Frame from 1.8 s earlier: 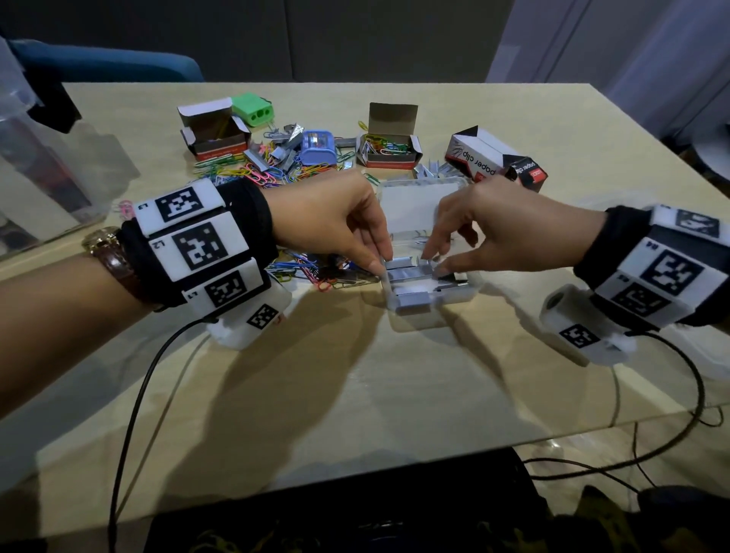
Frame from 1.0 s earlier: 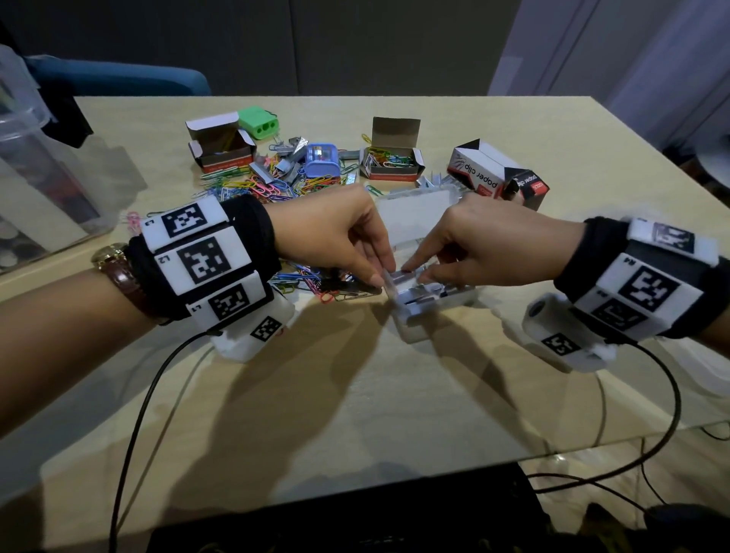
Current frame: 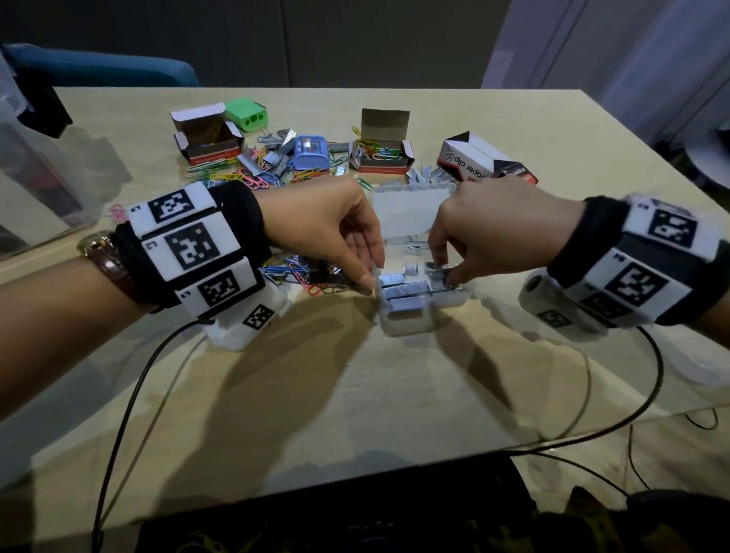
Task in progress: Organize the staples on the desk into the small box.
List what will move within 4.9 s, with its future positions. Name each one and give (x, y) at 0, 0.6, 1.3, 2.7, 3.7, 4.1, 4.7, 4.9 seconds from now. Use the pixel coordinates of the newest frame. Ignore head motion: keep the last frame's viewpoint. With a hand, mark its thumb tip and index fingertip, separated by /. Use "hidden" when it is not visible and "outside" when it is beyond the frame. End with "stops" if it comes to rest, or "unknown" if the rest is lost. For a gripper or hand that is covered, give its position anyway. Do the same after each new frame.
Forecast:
short silver staple strip: (437, 277) (435, 252) (390, 204) hidden (385, 270) (402, 254) (391, 260) (406, 243)
left hand: (379, 287)/(387, 267) (389, 264)/(386, 253) (394, 168)/(407, 202) (399, 268)/(387, 278) (398, 255)/(403, 269) (398, 226)/(419, 255) (405, 242)/(418, 184) (407, 227)/(402, 144)
right hand: (437, 281)/(433, 261) (424, 251)/(437, 241) (406, 198)/(413, 188) (440, 301)/(429, 300) (452, 270)/(438, 269) (453, 219)/(448, 226) (443, 190)/(447, 194) (445, 204)/(436, 202)

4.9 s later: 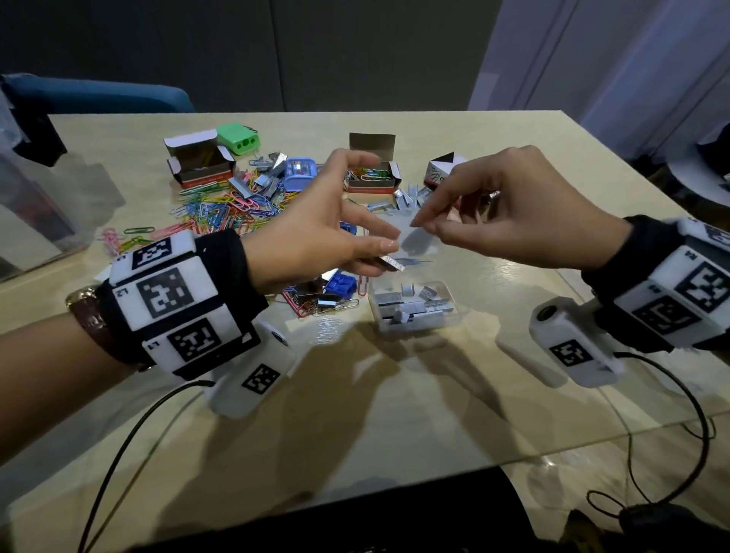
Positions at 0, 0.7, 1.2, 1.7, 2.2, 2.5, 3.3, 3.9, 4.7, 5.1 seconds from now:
short silver staple strip: (390, 263) (400, 240) (428, 258) (437, 297) (436, 302) (439, 308) (435, 307) (435, 307) hidden hidden
small silver staple piece: hidden hidden hidden hidden hidden hidden (422, 292) (418, 293) (406, 292) (411, 290)
left hand: (390, 248)/(385, 168) (408, 219)/(347, 88) (428, 231)/(399, 186) (408, 337)/(375, 307) (404, 332)/(378, 306) (403, 332)/(378, 306) stops
right hand: (426, 225)/(418, 223) (415, 243)/(408, 250) (424, 268)/(433, 257) (437, 293)/(439, 279) (439, 295)/(433, 287) (432, 298)/(427, 298) (432, 271)/(430, 279) (422, 270)/(417, 276) (402, 272)/(411, 268) (402, 271)/(408, 276)

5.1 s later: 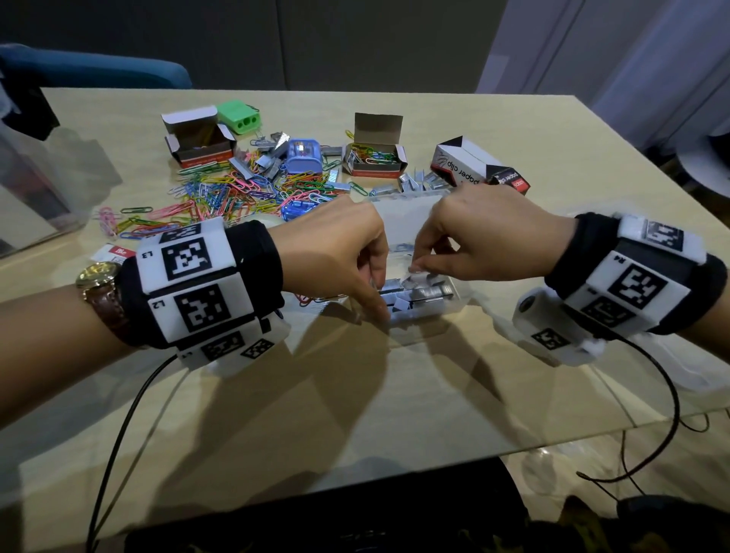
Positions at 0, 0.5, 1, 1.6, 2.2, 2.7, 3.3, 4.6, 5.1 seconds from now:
small silver staple piece: (416, 277) (421, 282) (418, 283) (420, 279) (411, 286) (431, 276) (431, 253) (415, 274) (414, 275)
right hand: (409, 257)/(414, 263) (419, 262)/(419, 275) (417, 265)/(410, 275) (416, 251)/(410, 263) (407, 260)/(407, 265) (427, 260)/(422, 258) (438, 265)/(445, 254) (409, 289)/(405, 272) (422, 276)/(408, 272)

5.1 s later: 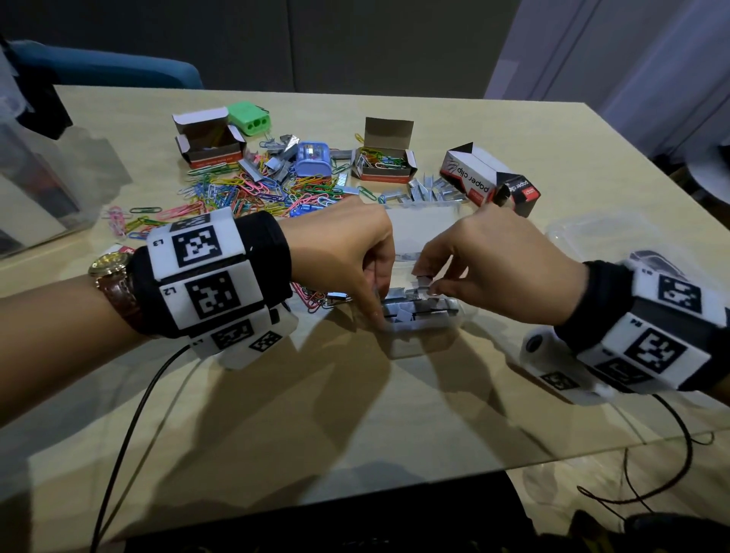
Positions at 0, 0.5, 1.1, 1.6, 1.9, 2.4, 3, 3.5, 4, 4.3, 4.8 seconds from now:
small silver staple piece: (423, 283) (417, 291) (413, 293) (415, 296) (415, 296) hidden hidden hidden hidden hidden hidden
left hand: (400, 326)/(383, 304) (396, 329)/(385, 302) (394, 330)/(383, 303) (397, 328)/(384, 302) (397, 329)/(386, 305) (383, 327)/(386, 300) (385, 325)/(386, 302) (382, 324)/(384, 303) (387, 325)/(384, 302) stops
right hand: (431, 283)/(416, 279) (439, 307)/(434, 299) (420, 272)/(400, 276) (432, 283)/(411, 283) (426, 283)/(408, 278) (406, 328)/(390, 322) (430, 302)/(425, 305) (408, 330)/(398, 328) (434, 301)/(432, 294) (432, 290)/(436, 292) (445, 296)/(416, 302)

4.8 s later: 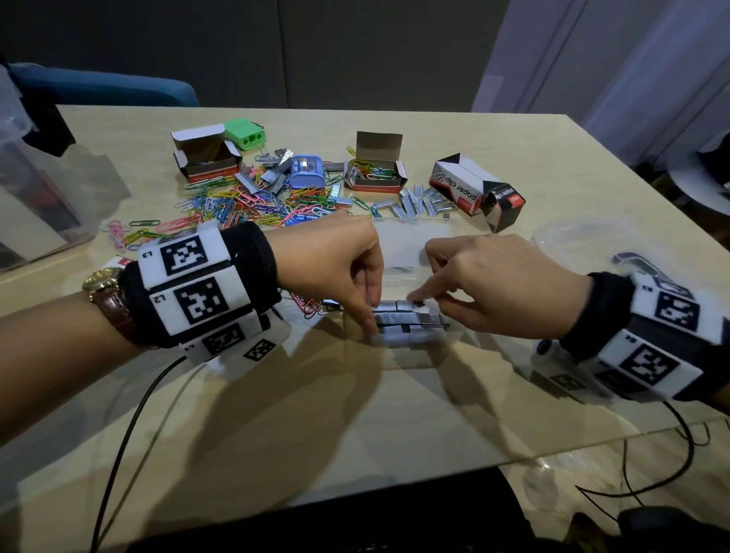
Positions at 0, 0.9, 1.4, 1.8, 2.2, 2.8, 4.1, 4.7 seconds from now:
long silver staple strip: hidden hidden hidden hidden hidden hidden (413, 208) (411, 186)
left hand: (385, 329)/(375, 309) (383, 330)/(377, 307) (384, 331)/(377, 309) (382, 336)/(376, 312) (360, 273)/(367, 258) (322, 158)/(321, 154) (350, 201)/(333, 171) (353, 203)/(331, 175)
right hand: (436, 299)/(409, 306) (445, 302)/(430, 292) (433, 319)/(440, 295) (425, 323)/(437, 292) (407, 284)/(434, 252) (407, 187)/(414, 179) (418, 208)/(415, 199) (417, 196)/(419, 187)

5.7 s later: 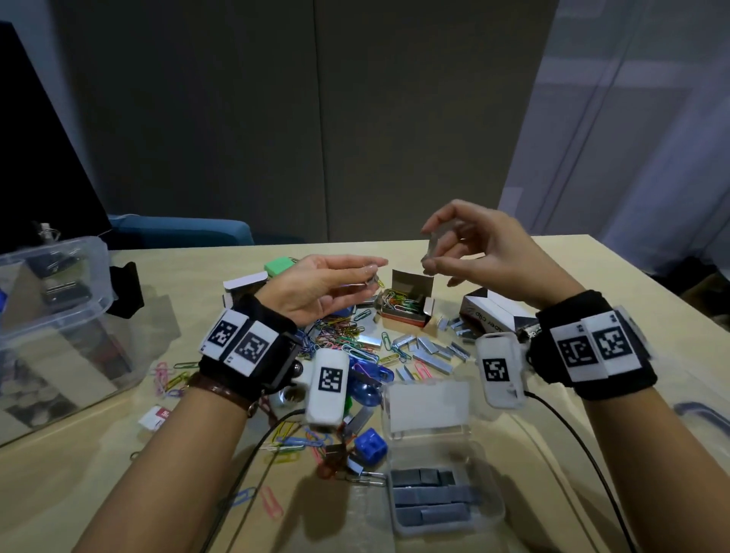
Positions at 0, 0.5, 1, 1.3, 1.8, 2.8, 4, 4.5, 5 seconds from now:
small clear plastic hinged box: (436, 458) (436, 458) (436, 458) (436, 458) (436, 458) (436, 458) (420, 445) (421, 443) (422, 440)
long silver staple strip: (432, 245) (413, 237) (408, 252) (403, 253) (408, 255) (412, 283) hidden (458, 460) (451, 457)
small silver staple piece: (372, 278) (390, 254) (398, 262) (395, 264) hidden hidden hidden hidden hidden
left hand: (370, 268)/(383, 261) (379, 255)/(382, 251) (390, 249)/(393, 258) (388, 248)/(387, 250) (391, 249)/(388, 254) (379, 283)/(381, 306) (390, 394)/(377, 408) stops
right hand: (424, 264)/(426, 237) (419, 247)/(423, 227) (415, 263)/(417, 246) (408, 271)/(411, 249) (396, 257)/(401, 246) (415, 285)/(419, 274) (447, 461)/(448, 470) (471, 422)/(480, 438) (452, 437)/(463, 431)

